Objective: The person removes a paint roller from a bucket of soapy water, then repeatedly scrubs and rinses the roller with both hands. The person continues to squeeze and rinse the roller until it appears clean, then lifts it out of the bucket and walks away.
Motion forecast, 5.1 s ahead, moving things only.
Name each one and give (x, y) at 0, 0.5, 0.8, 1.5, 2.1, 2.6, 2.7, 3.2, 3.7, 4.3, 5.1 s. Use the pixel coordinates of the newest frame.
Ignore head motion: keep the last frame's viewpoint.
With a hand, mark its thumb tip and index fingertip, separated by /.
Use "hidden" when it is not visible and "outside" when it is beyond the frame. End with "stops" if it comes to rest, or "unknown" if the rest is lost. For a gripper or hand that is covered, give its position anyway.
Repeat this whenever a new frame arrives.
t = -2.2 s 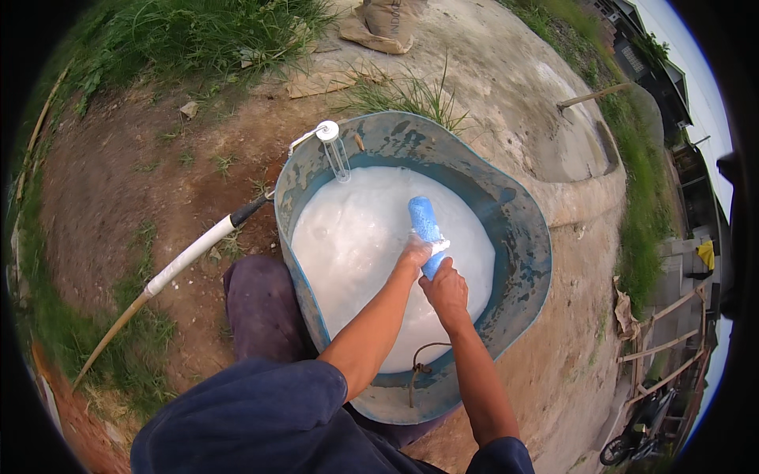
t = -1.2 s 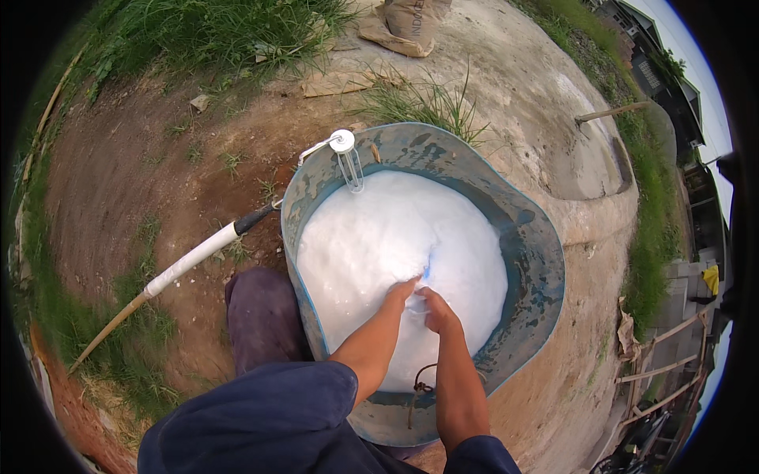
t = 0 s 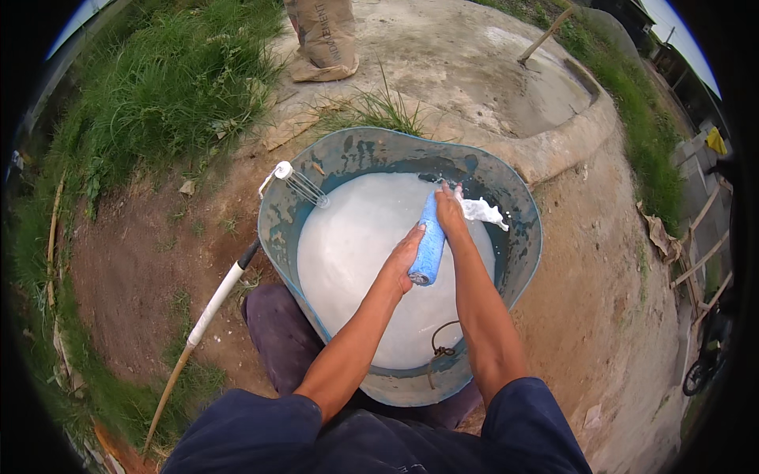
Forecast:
blue paint roller sleeve: (429, 238) (425, 235) (440, 243) (425, 222) (418, 235) (421, 239) (431, 246) (431, 245) (434, 245) (425, 255) (406, 245)
left hand: (420, 224)/(431, 228) (418, 223)/(422, 217) (436, 235)/(434, 226) (412, 216)/(434, 221) (403, 213)/(422, 226) (406, 218)/(426, 232) (423, 223)/(440, 241) (423, 219)/(439, 237) (429, 226)/(443, 235) (422, 219)/(439, 233) (392, 213)/(413, 226)
right hand: (437, 189)/(444, 183) (429, 217)/(432, 212) (450, 201)/(453, 200) (425, 247)/(429, 244) (420, 262)/(423, 259) (427, 252)/(429, 246) (450, 206)/(454, 203) (451, 199)/(455, 193) (452, 204)/(454, 197) (438, 218)/(440, 214) (411, 274)/(413, 265)

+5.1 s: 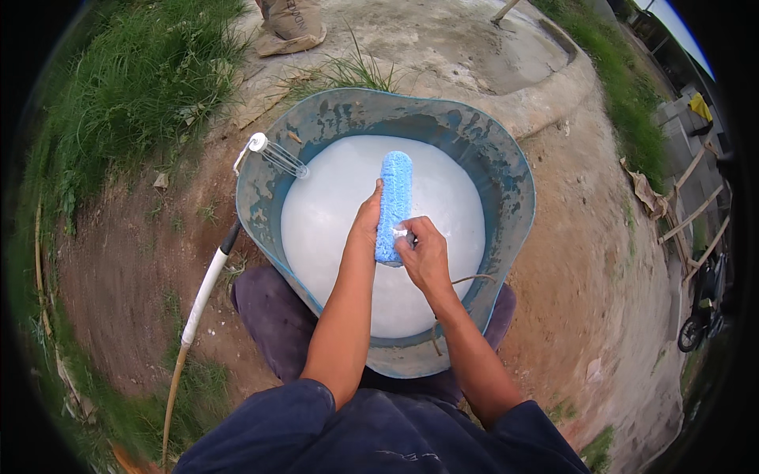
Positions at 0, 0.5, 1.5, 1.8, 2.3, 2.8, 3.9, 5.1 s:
blue paint roller sleeve: (394, 207) (396, 217) (370, 217) (369, 218) (368, 217) (370, 216) (370, 211) (403, 217)
left hand: (376, 176)/(399, 188) (384, 188)/(400, 192) (337, 213)/(358, 206) (337, 216)/(358, 206) (336, 211)/(355, 209) (336, 210)/(354, 210) (354, 191)/(344, 201) (365, 174)/(380, 174)
right hand: (404, 237)/(404, 227) (409, 206)/(412, 199) (403, 228)/(396, 217) (400, 232)/(395, 215) (402, 233)/(399, 216) (403, 228)/(401, 217) (404, 207)/(414, 204) (410, 231)/(407, 232)

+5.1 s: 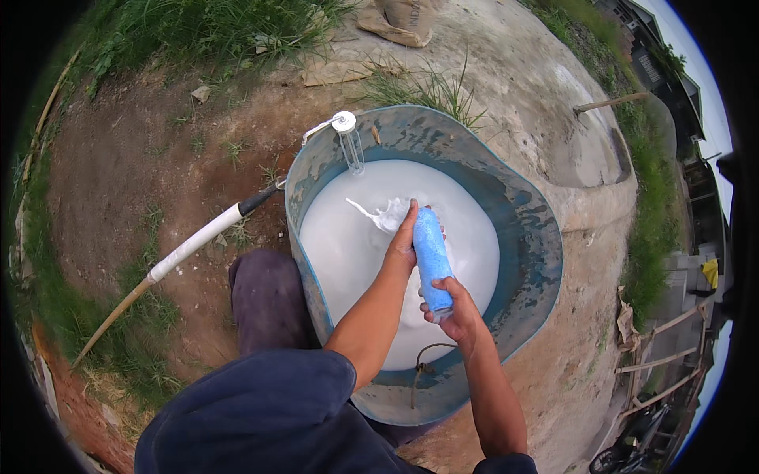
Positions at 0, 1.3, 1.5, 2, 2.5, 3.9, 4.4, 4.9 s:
blue paint roller sleeve: (432, 262) (444, 248) (440, 241) (440, 246) (446, 242) (448, 240) (437, 232) (448, 232)
left hand: (415, 202)/(426, 207) (468, 216)/(446, 208) (456, 204)/(434, 200) (461, 211)/(438, 205) (466, 207)/(448, 202) (471, 214)/(453, 204) (458, 203)/(432, 194) (463, 195)/(455, 197)
right hand: (437, 283)/(429, 279) (479, 287)/(471, 281) (446, 292)/(458, 287) (444, 284)/(446, 294) (458, 283)/(460, 278) (468, 270)/(461, 270) (452, 274)/(446, 265) (467, 277)/(461, 266)

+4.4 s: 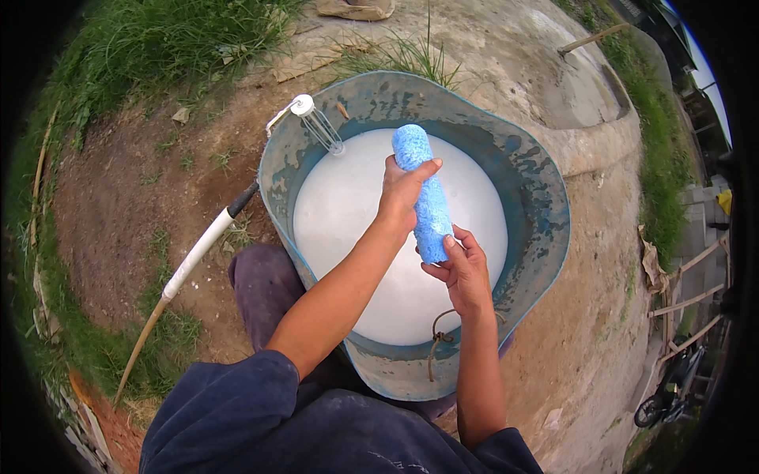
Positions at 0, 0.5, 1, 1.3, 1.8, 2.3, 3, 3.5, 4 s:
blue paint roller sleeve: (425, 194) (435, 192) (433, 190) (432, 191) (430, 190) (429, 190) (445, 202) (435, 189) (433, 188)
left hand: (440, 160)/(414, 157) (441, 150)/(437, 155) (451, 156)/(426, 146) (450, 156)/(427, 146) (448, 156)/(429, 144) (451, 163)/(417, 140) (473, 185)/(443, 148) (456, 156)/(440, 144) (452, 156)/(438, 142)
right hand: (447, 234)/(442, 226) (462, 234)/(456, 224) (447, 254)/(452, 247) (439, 255)/(445, 244) (439, 253)/(444, 250) (435, 252)/(441, 251) (436, 253)/(435, 262) (471, 258)/(478, 262) (439, 255)/(443, 249)

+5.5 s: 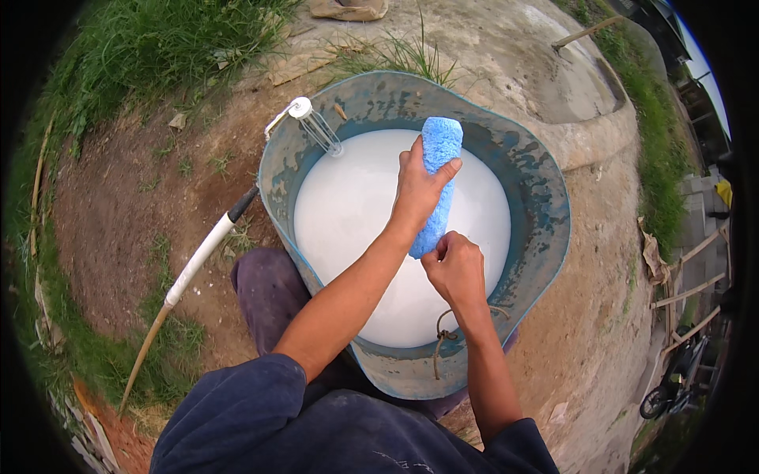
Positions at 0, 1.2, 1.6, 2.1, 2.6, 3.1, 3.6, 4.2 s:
blue paint roller sleeve: (438, 187) (435, 188) (430, 189) (446, 198) (440, 194) (435, 215) (430, 234) (430, 216)
left hand: (461, 161)/(430, 136) (451, 151)/(442, 146) (444, 155)/(423, 143) (473, 160)/(437, 138) (430, 155)/(424, 159) (425, 227)/(403, 233) (416, 172)/(425, 175) (441, 176)/(438, 178)
right hand: (436, 254)/(442, 255) (446, 255)/(453, 253) (452, 249)/(452, 251) (477, 222)/(473, 225) (442, 207)/(449, 194) (429, 219)/(420, 227) (424, 241)/(438, 247) (422, 234)/(428, 232)

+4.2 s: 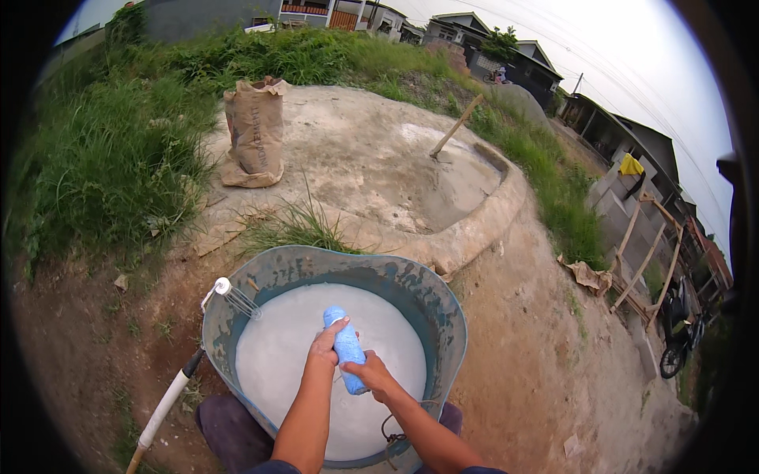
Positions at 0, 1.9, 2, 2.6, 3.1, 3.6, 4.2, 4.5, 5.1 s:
blue paint roller sleeve: (346, 351) hidden hidden (366, 325) (376, 342) (387, 361) (570, 158) outside hidden
left hand: (346, 317)/(346, 319) (351, 366)/(348, 370) (354, 360)/(351, 362) (328, 325)/(340, 331) (352, 364)/(346, 379) (341, 346)/(353, 355) (425, 228)/(425, 254) outside unknown
right hand: (341, 366)/(349, 363) (350, 387)/(355, 386) (347, 382)/(352, 379) (377, 349)/(389, 338) (356, 384)/(361, 373) (404, 368)/(413, 343) (659, 57)/(616, 22) unknown

